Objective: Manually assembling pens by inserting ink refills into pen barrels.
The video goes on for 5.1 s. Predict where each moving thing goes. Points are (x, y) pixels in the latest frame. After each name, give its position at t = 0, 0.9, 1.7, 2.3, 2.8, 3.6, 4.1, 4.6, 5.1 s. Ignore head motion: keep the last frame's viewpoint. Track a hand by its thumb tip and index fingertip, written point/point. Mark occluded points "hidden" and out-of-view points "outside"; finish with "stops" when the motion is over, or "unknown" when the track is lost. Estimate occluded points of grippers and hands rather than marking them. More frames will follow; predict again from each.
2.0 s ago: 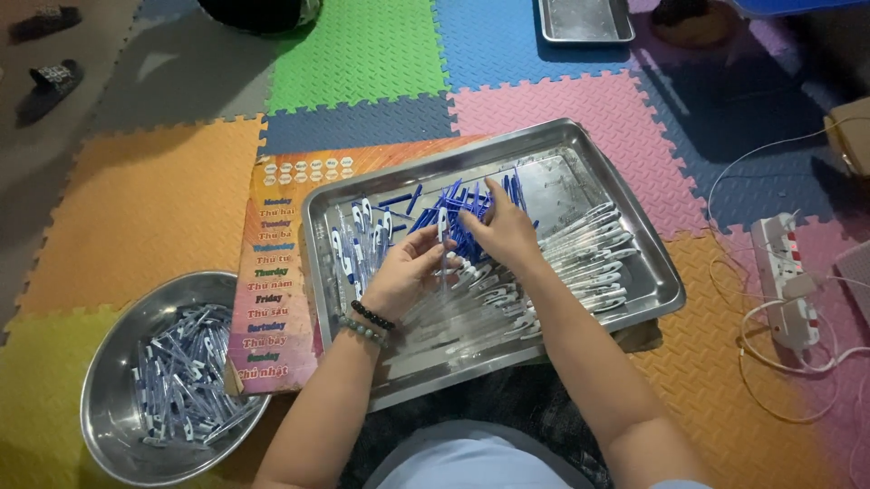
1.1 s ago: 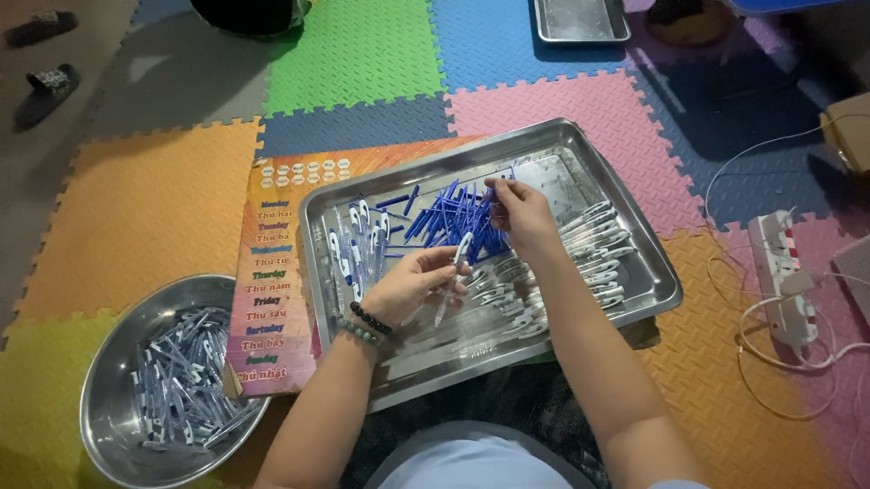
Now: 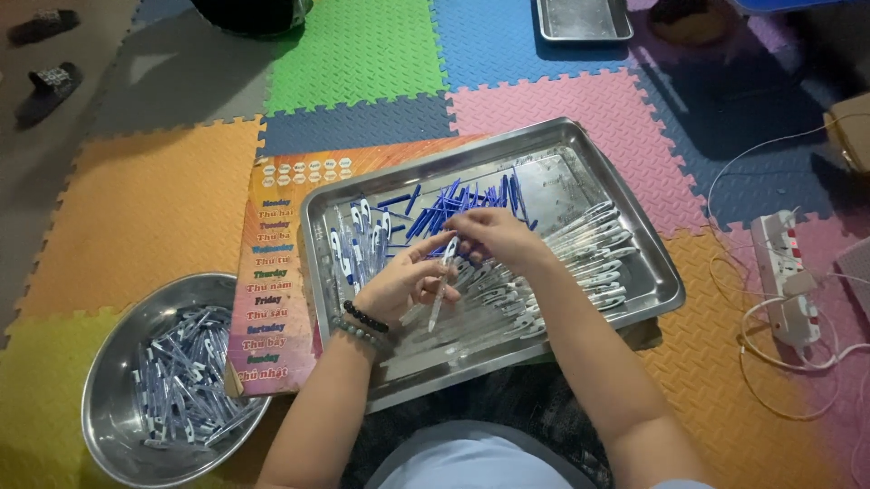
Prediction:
clear pen barrel with white clip: (443, 283) (433, 250) hidden hidden hidden hidden hidden hidden hidden
clear pen barrel with white clip: hidden hidden hidden hidden (364, 231) (433, 244) (432, 244) (435, 248) (423, 249)
thin blue ink refill: hidden hidden hidden hidden (511, 182) (463, 207) (464, 212) (462, 223) hidden
left hand: (441, 270)/(448, 231) (420, 237)/(426, 235) (449, 293)/(452, 257) (398, 243)/(376, 224) (378, 235)/(373, 234) (436, 243)/(426, 217) (436, 242)/(424, 215) (436, 242)/(421, 217) (429, 244)/(420, 214)
right hand: (453, 217)/(452, 230) (446, 219)/(446, 234) (576, 178)/(575, 168) (548, 165)/(551, 165) (481, 190)/(487, 191) (438, 222)/(446, 215) (435, 231)/(442, 221) (435, 231)/(442, 226) (471, 218)/(479, 191)

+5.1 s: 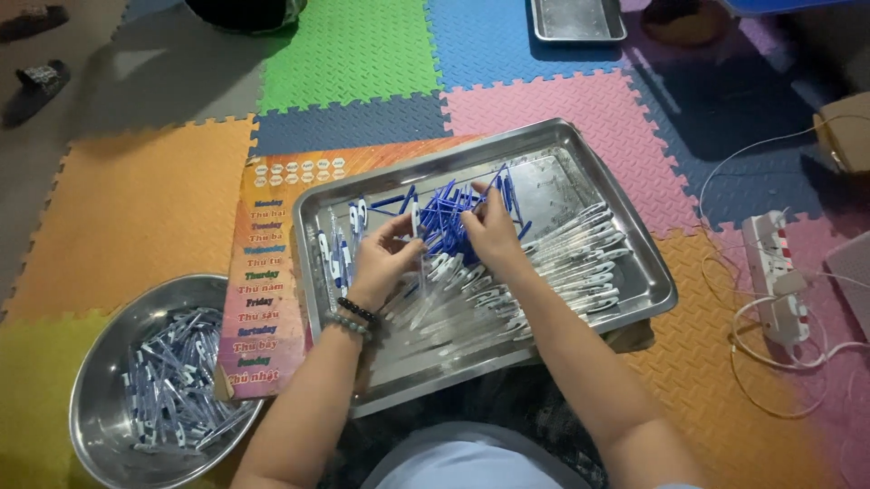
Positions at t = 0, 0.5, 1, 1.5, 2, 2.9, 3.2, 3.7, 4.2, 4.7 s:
clear pen barrel with white clip: (419, 249) (411, 239) (448, 259) (441, 273) (430, 275) (414, 286) (399, 274) hidden hidden hidden
clear pen barrel with white clip: hidden hidden hidden hidden hidden hidden hidden hidden (385, 245) (424, 234)
left hand: (424, 243)/(415, 213) (413, 237)/(407, 206) (451, 257)/(447, 230) (444, 272)/(448, 247) (437, 267)/(439, 228) (429, 263)/(430, 254) (415, 253)/(421, 245) (400, 240)/(393, 239) (391, 249)/(385, 246) (426, 240)/(425, 222)
right hand: (467, 217)/(474, 189) (442, 236)/(450, 207) (461, 204)/(458, 216) (459, 203)/(457, 215) (464, 205)/(459, 206) (452, 224)/(444, 227) (460, 214)/(456, 223) (559, 182)/(563, 184) (584, 187)/(588, 187) (495, 191)/(501, 190)

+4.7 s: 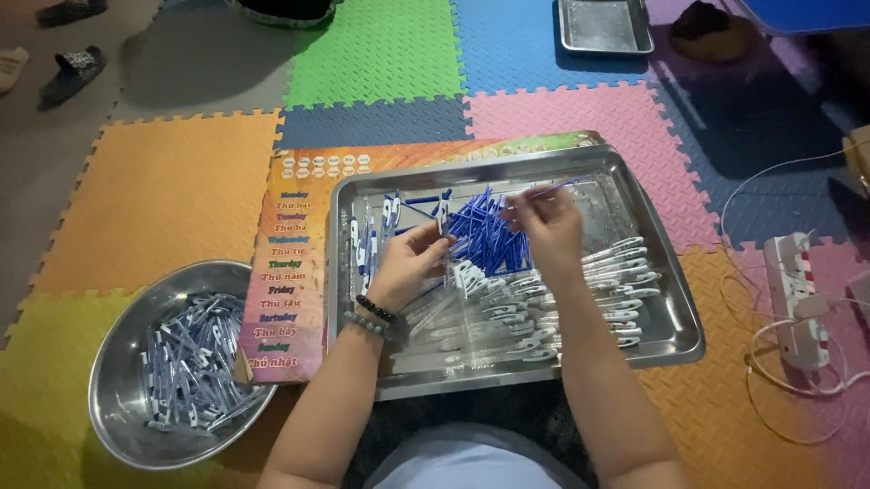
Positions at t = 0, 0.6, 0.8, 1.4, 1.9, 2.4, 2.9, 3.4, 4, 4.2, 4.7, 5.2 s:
clear pen barrel with white clip: (444, 236) (452, 248) (452, 246) (451, 247) (450, 246) (453, 248) (451, 251) (454, 255) (454, 252) (453, 251) (451, 248) (455, 255)
thin blue ink refill: (555, 187) (487, 222) (490, 225) (490, 229) (492, 230) (484, 240) (493, 216) hidden hidden hidden hidden hidden
thin blue ink refill: hidden hidden hidden hidden hidden hidden hidden hidden (499, 211) (494, 213) (482, 239) hidden
right hand: (520, 198)/(527, 197) (459, 234)/(474, 224) (457, 234)/(473, 226) (458, 231)/(472, 228) (453, 230)/(469, 229) (456, 233)/(468, 236) (474, 221)/(485, 207) (495, 237)/(503, 219) (468, 225)/(478, 222) (463, 231)/(472, 228) (453, 236)/(464, 233) (495, 238)/(508, 207)

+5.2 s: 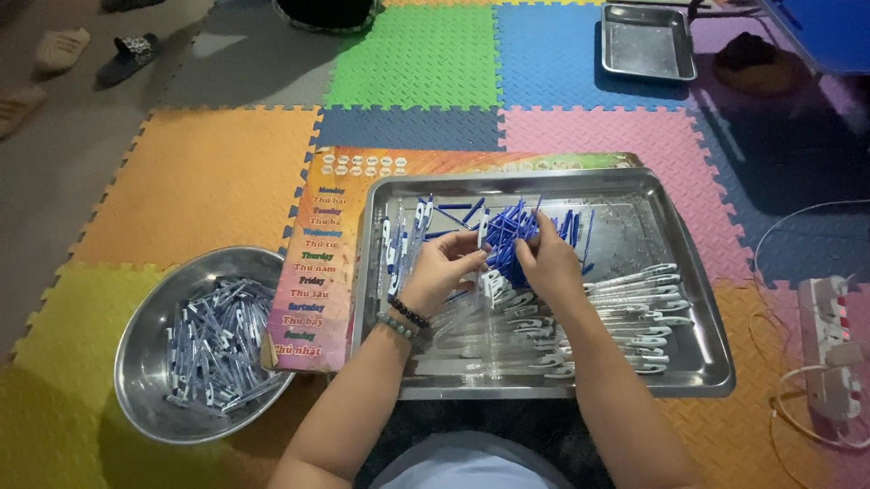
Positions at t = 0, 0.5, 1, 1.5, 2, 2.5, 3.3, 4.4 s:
clear pen barrel with white clip: (481, 258) (493, 270) (493, 267) (488, 264) (456, 241) (461, 237) (471, 246) (471, 248)
thin blue ink refill: hidden hidden hidden hidden hidden (510, 198) (506, 215) (498, 231)
left hand: (488, 255)/(482, 237) (496, 278)/(497, 251) (495, 278)/(497, 251) (489, 273)/(492, 248) (457, 240)/(454, 218) (465, 241)/(460, 218) (475, 245)/(469, 222) (478, 244)/(472, 224)
right hand: (523, 245)/(538, 216) (513, 228)/(512, 237) (517, 223)/(519, 234) (520, 218)/(517, 232) (504, 241)/(504, 238) (502, 215)/(503, 219) (479, 229)/(486, 223) (478, 227)/(480, 224)

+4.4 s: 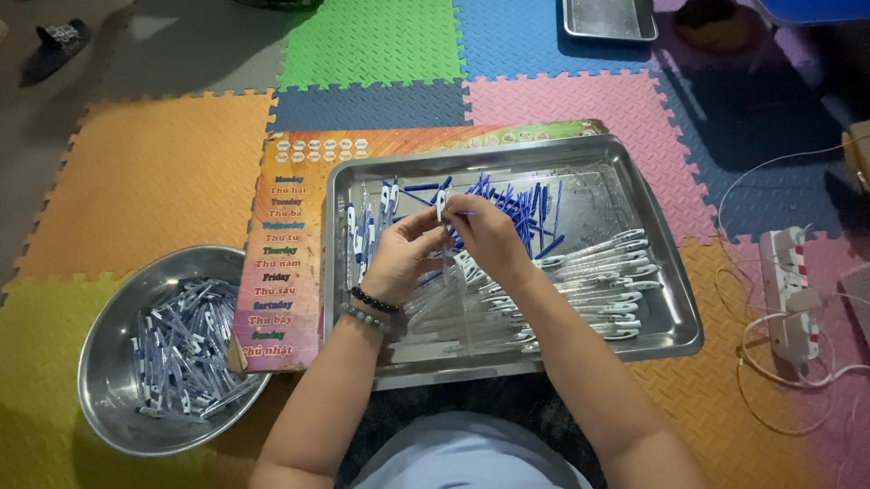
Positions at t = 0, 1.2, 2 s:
thin blue ink refill: (469, 215) (502, 185) (484, 206)
right hand: (449, 213)/(450, 208) (483, 205)/(485, 181) (450, 220)/(459, 212)

